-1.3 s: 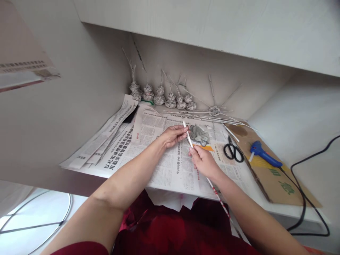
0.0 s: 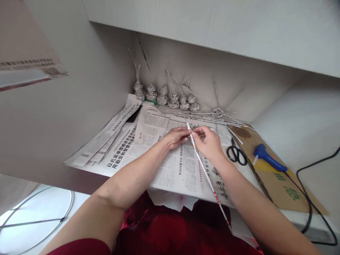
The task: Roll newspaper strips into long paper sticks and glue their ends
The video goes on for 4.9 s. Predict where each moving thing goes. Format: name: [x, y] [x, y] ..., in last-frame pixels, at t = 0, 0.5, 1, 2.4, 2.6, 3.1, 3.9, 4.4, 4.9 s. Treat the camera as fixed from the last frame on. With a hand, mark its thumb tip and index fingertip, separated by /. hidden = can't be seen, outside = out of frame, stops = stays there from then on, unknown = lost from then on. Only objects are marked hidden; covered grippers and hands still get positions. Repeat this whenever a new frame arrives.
rolled newspaper stick: [208, 177] [189, 130] [212, 179] [207, 183] stops
blue hot glue gun: [267, 157] [267, 157] [267, 157] [259, 150] [228, 148] [216, 146] [210, 146] [212, 146] [209, 147]
left hand: [191, 131]/[191, 130] [193, 133]/[191, 131] [193, 133]/[193, 130] [196, 136]/[195, 133] stops
right hand: [194, 134]/[194, 133] [187, 129]/[192, 130] [194, 129]/[193, 130] [250, 156]/[250, 153] [222, 156]/[221, 156] [212, 152]/[212, 147] [211, 153]/[210, 150] [212, 154]/[212, 151] [209, 154]/[207, 151]

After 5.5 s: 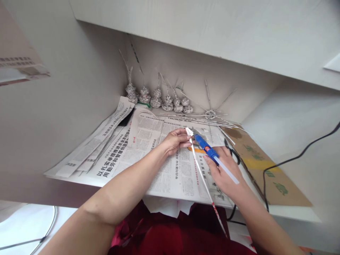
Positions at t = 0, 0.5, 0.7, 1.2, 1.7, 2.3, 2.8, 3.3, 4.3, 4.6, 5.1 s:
rolled newspaper stick: [205, 183] [204, 182] [204, 182] [205, 183] [205, 183] [206, 184] [206, 183] [212, 183] stops
blue hot glue gun: [209, 150] [204, 150] [205, 151] [207, 150] [233, 154] [275, 156] [267, 156] stops
right hand: [208, 156]/[206, 152] [204, 156]/[205, 155] [206, 156]/[207, 154] [207, 157]/[207, 154] [229, 161]/[230, 153] [268, 161]/[273, 155] [242, 152]/[241, 150] [198, 153]/[195, 159] [201, 153]/[197, 162] [199, 153]/[196, 159] [199, 153]/[198, 163]

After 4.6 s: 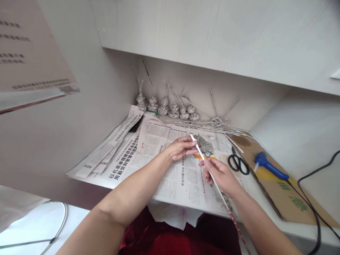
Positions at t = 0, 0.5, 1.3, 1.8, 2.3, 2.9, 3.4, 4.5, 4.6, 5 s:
rolled newspaper stick: [220, 193] [220, 192] [205, 162] [220, 191] [219, 190] [219, 191] [221, 192] [230, 140] [228, 137] [223, 130]
left hand: [196, 143]/[196, 142] [196, 144]/[197, 142] [194, 141]/[194, 140] [193, 140]/[194, 139] [192, 138]/[193, 138] [192, 139]/[193, 139] [192, 138]/[194, 139] [195, 141]/[189, 150] [195, 143]/[190, 151] [195, 147]/[194, 149]
right hand: [205, 160]/[202, 166] [205, 160]/[204, 170] [204, 165]/[204, 169] [207, 164]/[205, 173] [208, 165]/[204, 173] [210, 168]/[206, 178] [213, 173]/[209, 184] [218, 136]/[217, 138] [213, 132]/[211, 134] [181, 122]/[179, 124]

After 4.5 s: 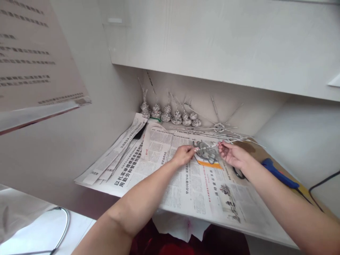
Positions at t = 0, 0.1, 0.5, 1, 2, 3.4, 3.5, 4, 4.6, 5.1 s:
rolled newspaper stick: [234, 146] [231, 143] [225, 136] hidden hidden hidden hidden hidden hidden hidden
newspaper strip with red logo: [146, 150] [146, 150] [146, 150] [146, 150] [152, 146] [196, 171] [195, 176] [212, 209] [225, 209] [217, 210]
right hand: [221, 143]/[220, 144] [216, 139]/[214, 140] [184, 129]/[182, 131] [169, 130]/[168, 132] [196, 159]/[198, 165] [209, 158]/[206, 160] [210, 162]/[205, 166] [205, 160]/[203, 162] [211, 154]/[209, 154] [211, 161]/[209, 163]

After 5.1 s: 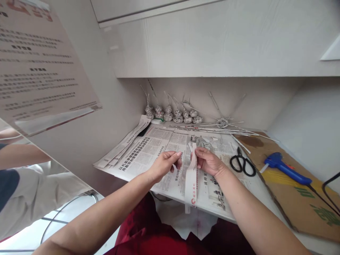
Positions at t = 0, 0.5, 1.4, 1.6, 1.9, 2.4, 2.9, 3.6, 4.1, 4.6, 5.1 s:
newspaper strip with red logo: [191, 188] [197, 188] [195, 185] [194, 185] [195, 187] [194, 183] [191, 179] [190, 179] [184, 178] [184, 176] [187, 175]
crumpled grey cloth: [203, 145] [203, 145] [203, 145] [203, 145] [203, 145] [203, 145] [203, 145] [202, 144] [199, 146] stops
left hand: [181, 154]/[182, 164] [204, 148]/[208, 140] [200, 149]/[203, 147] [196, 145]/[199, 141] [202, 150]/[204, 148] [198, 143]/[197, 143] [195, 146]/[199, 145] [193, 143]/[199, 148] [188, 142]/[191, 146] [188, 140]/[191, 142] [190, 138]/[195, 142]
right hand: [195, 149]/[195, 152] [197, 154]/[197, 159] [193, 151]/[193, 153] [193, 151]/[192, 153] [192, 152]/[192, 155] [194, 147]/[193, 149] [196, 143]/[196, 144] [203, 147]/[201, 147] [207, 143]/[205, 139] [197, 147]/[197, 147] [193, 148]/[195, 138]

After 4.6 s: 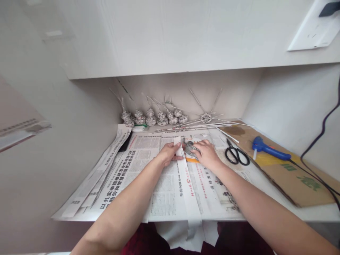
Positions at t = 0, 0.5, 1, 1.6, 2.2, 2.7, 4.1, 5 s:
crumpled grey cloth: [191, 148] [193, 148] [195, 148] [196, 150] [195, 150] [194, 142] [197, 137] [197, 137]
left hand: [182, 144]/[185, 145] [184, 142]/[189, 144] [180, 140]/[184, 142] [186, 147]/[188, 151] [187, 148]/[188, 149] [187, 145]/[190, 147] [190, 144]/[192, 149] [192, 146]/[195, 152]
right hand: [192, 150]/[192, 149] [189, 152]/[189, 140] [202, 138]/[203, 138] [201, 140]/[200, 139] [193, 158]/[194, 143] [194, 151]/[196, 137] [192, 145]/[188, 147] [192, 145]/[190, 147]

